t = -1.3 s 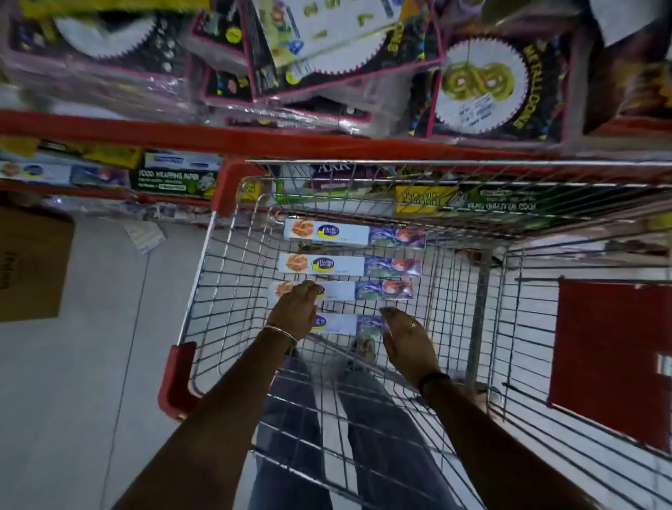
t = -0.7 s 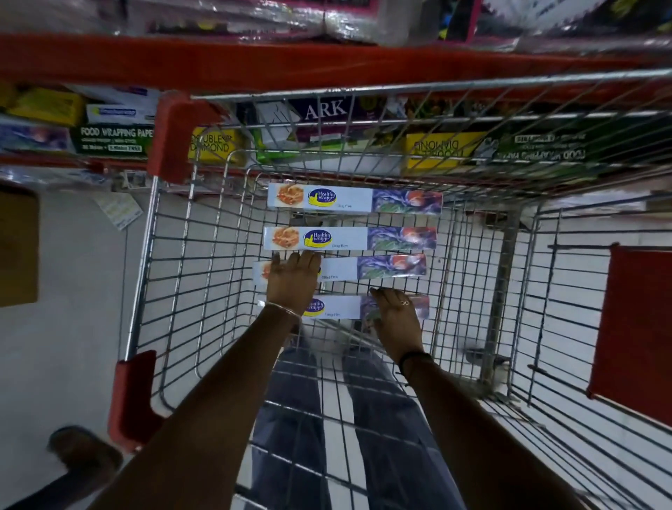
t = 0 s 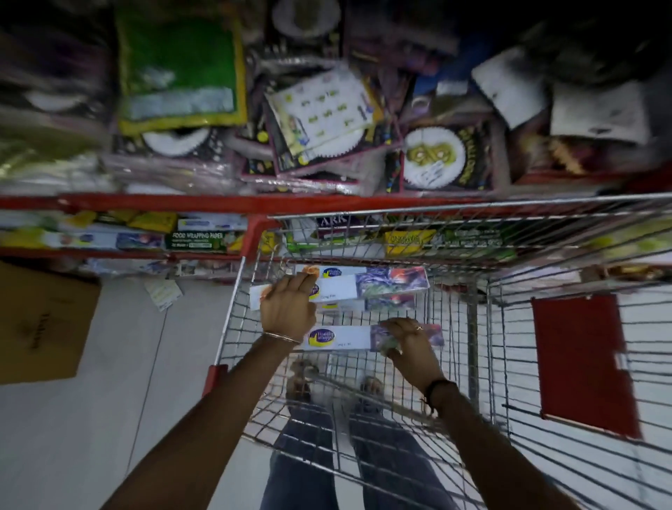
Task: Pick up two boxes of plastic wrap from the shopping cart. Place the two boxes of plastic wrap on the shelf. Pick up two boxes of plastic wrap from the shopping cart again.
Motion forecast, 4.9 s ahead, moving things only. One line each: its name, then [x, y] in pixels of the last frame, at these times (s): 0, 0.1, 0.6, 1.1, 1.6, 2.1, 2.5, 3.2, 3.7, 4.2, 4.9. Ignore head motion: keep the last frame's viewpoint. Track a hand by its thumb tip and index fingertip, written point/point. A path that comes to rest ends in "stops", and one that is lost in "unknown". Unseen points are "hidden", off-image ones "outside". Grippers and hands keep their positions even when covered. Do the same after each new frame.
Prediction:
white plastic wrap box: [341, 286] [335, 272] [271, 85] outside outside outside outside outside outside outside hidden
white plastic wrap box: [357, 338] [356, 326] [306, 205] outside outside outside outside outside outside stops
left hand: [307, 317]/[312, 285] [303, 294]/[306, 262] [219, 118]/[201, 47] outside outside outside outside outside outside [309, 173]/[308, 141] [322, 281]/[325, 269]
right hand: [388, 352]/[380, 325] [386, 340]/[381, 310] [389, 214]/[387, 154] outside outside outside outside outside outside [346, 182]/[349, 156] [374, 300]/[372, 287]

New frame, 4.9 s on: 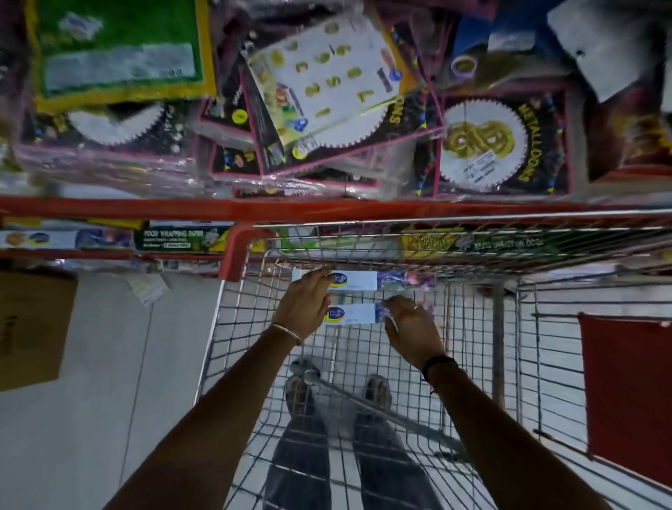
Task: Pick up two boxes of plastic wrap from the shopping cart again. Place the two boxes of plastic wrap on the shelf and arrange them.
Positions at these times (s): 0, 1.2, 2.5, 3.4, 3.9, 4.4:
white plastic wrap box: [362, 313] [363, 348] hidden hidden hidden hidden
left hand: [326, 297]/[329, 282] [327, 327]/[336, 290] unknown
right hand: [389, 321]/[387, 304] [404, 368]/[387, 344] unknown

